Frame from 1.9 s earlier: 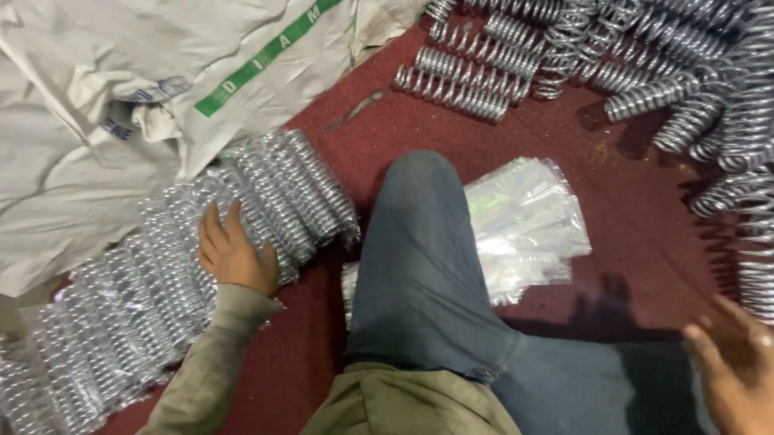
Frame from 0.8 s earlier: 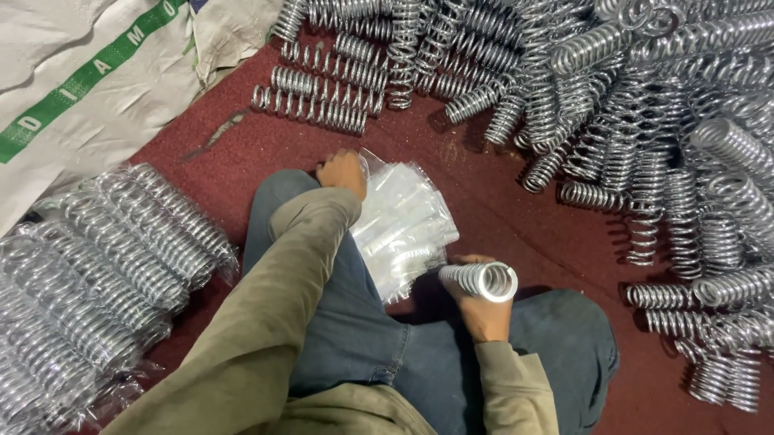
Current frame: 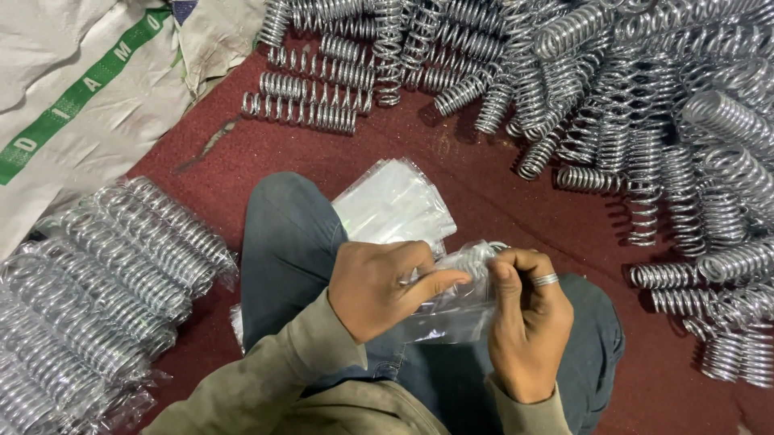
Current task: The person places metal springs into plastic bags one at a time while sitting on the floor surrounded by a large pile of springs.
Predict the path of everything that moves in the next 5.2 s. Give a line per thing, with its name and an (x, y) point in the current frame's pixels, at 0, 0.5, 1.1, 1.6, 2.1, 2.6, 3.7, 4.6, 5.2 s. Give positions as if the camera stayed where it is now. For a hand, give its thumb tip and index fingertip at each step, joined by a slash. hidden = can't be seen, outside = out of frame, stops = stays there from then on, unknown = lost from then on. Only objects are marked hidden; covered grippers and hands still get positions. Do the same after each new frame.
chrome coil spring: (479, 261) (479, 261) (479, 261) (479, 261) (479, 261) (488, 247) (468, 306) (102, 226) (94, 259)
clear plastic bag: (453, 290) (474, 377) (445, 340) (503, 279) (480, 248) (486, 247) (473, 313) (103, 227) (94, 259)
clear plastic bag: hidden (406, 427) (392, 370) stops
left hand: (464, 279)/(411, 282) (458, 311)/(468, 359) (464, 270)/(469, 285) (474, 234)/(476, 240) (439, 251)/(434, 244) (470, 278)/(460, 242) (516, 373)/(528, 316) (160, 262)/(73, 242) (331, 129)/(315, 110)
right hand: (503, 261)/(492, 268) (524, 310)/(525, 312) (498, 308)/(492, 317) (507, 246)/(500, 247) (480, 268)/(479, 253) (468, 287)/(470, 270) (515, 337)/(495, 297) (405, 352)/(403, 298) (418, 336)/(418, 292)

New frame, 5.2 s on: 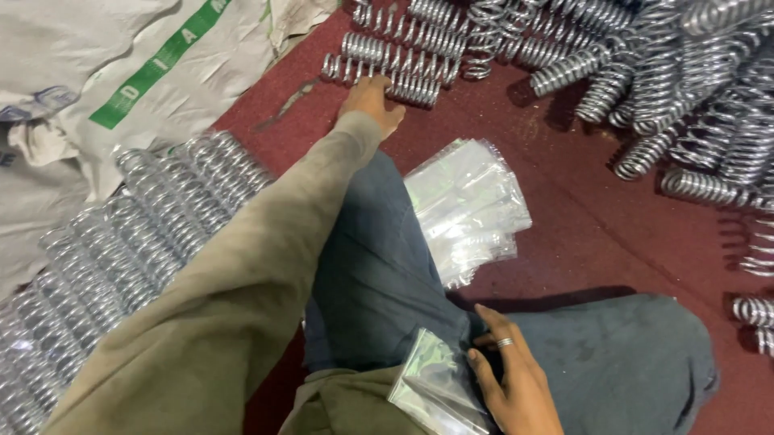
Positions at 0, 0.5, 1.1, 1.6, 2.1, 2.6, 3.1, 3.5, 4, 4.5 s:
chrome coil spring: (381, 80) (391, 94) (423, 104) (583, 296) (540, 295) (563, 303) (563, 303) (563, 303) (563, 303) (543, 280)
clear plastic bag: (438, 387) (438, 387) (438, 387) (438, 387) (459, 401) (535, 421) outside (531, 379) (491, 304) (533, 260)
left hand: (402, 107)/(387, 83) (428, 100)/(395, 89) (453, 136)/(427, 95) (466, 360)/(475, 320) (457, 341)/(451, 350) (512, 362)/(522, 349) (534, 413)/(537, 421) (542, 289)/(543, 296) (508, 260)/(503, 265) (488, 247)/(479, 252)
right hand: (473, 354)/(478, 306) (478, 347)/(478, 310) (509, 343)/(512, 309) (553, 273)/(583, 265) (510, 288)/(550, 259) (618, 396)/(582, 397) (572, 384)/(569, 393) (595, 316)/(588, 324) (549, 284)/(543, 263) (548, 284)/(546, 264)

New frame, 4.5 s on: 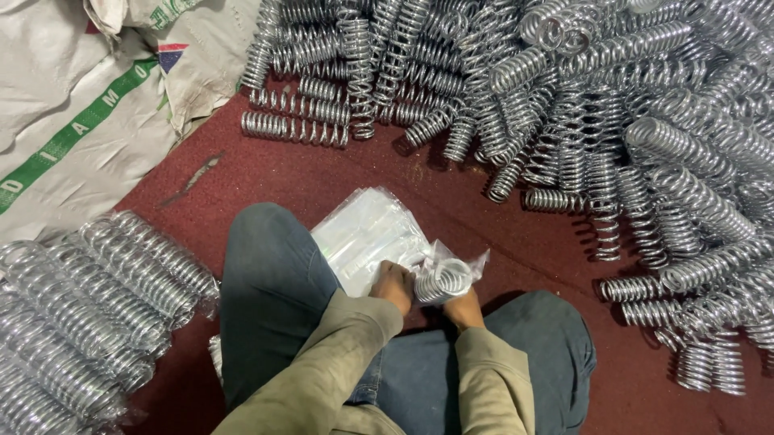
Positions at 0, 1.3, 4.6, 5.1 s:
chrome coil spring: (443, 282) (444, 337) (159, 247) (172, 199)
clear plastic bag: (447, 273) (442, 327) (161, 248) (172, 199)
left hand: (412, 271)/(406, 278) (424, 318)/(441, 298) (183, 268)/(142, 242) (317, 151)/(294, 133)
right hand: (459, 290)/(457, 274) (471, 322)/(462, 312) unknown

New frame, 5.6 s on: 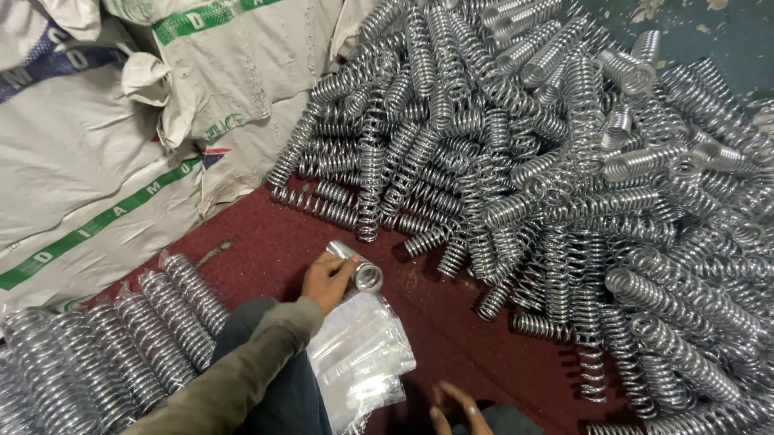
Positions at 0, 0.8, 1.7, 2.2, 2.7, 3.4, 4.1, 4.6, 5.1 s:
chrome coil spring: (354, 266) (423, 401) (430, 411) (421, 419) (421, 419) (421, 419) (421, 419) (428, 389) (424, 416)
clear plastic bag: hidden (362, 318) (357, 290) outside outside (443, 405) (427, 386) (433, 374) (429, 405)
left hand: (357, 259)/(355, 276) (351, 300)/(334, 284) (341, 277)/(350, 265) outside unknown
right hand: (434, 408)/(441, 384) (396, 395)/(412, 387) (395, 404)/(431, 378) outside outside (444, 393)/(437, 389) (428, 393)/(433, 382) (414, 423)/(419, 407) (452, 403)/(444, 395)

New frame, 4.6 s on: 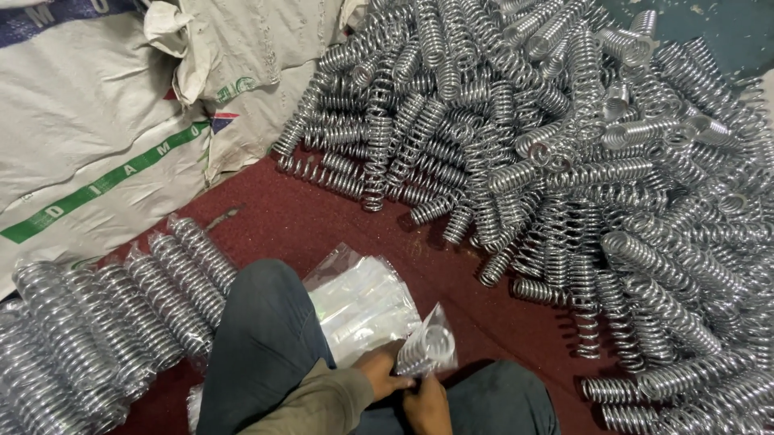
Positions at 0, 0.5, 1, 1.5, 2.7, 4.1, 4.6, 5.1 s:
chrome coil spring: (424, 350) (426, 358) (435, 374) (439, 370) (156, 272) stops
clear plastic bag: (427, 344) (426, 362) (434, 384) (441, 372) (156, 272) stops
chrome coil spring: hidden hidden hidden hidden (494, 249) (420, 329) (416, 324) (416, 324)
clear plastic bag: (333, 268) (333, 268) (333, 268) (333, 268) (334, 247) (359, 227) (382, 363) (392, 394)
left hand: (411, 381)/(412, 348) (424, 398)/(424, 350) (457, 396)/(467, 393) (412, 379)/(403, 374) (327, 255)/(318, 250) (352, 230)/(350, 227) (397, 336)/(414, 353) (412, 362)/(415, 387)
right hand: (407, 392)/(412, 378) (448, 362)/(440, 356) (453, 407)/(473, 401) (451, 371)/(445, 375) (467, 248)/(494, 241) (395, 337)/(416, 313) (472, 348)/(459, 355) (446, 364)/(443, 386)

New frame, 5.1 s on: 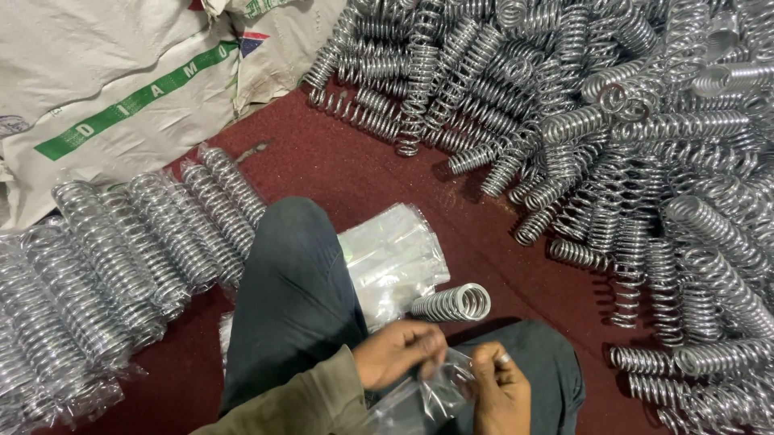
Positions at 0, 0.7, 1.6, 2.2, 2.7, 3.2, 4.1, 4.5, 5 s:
chrome coil spring: (451, 304) (451, 304) (458, 308) (450, 361) (451, 353) (330, 289) (137, 242) stops
clear plastic bag: (429, 396) (450, 309) (468, 303) (457, 359) (455, 353) (335, 289) (137, 242) stops
left hand: (445, 346)/(446, 370) (438, 282)/(435, 291) (439, 331)/(442, 295) (462, 383)/(470, 336) (491, 394)/(500, 377) (354, 299)/(333, 262) (345, 217)/(336, 207) (339, 213)/(328, 207) (344, 223)/(335, 219)
right hand: (480, 349)/(475, 371) (464, 295)/(455, 297) (434, 342)/(439, 333) (475, 346)/(468, 338) (487, 381)/(498, 341) (351, 381)/(375, 318) (506, 245)/(534, 227) (499, 241)/(518, 237) (536, 251)/(554, 228)

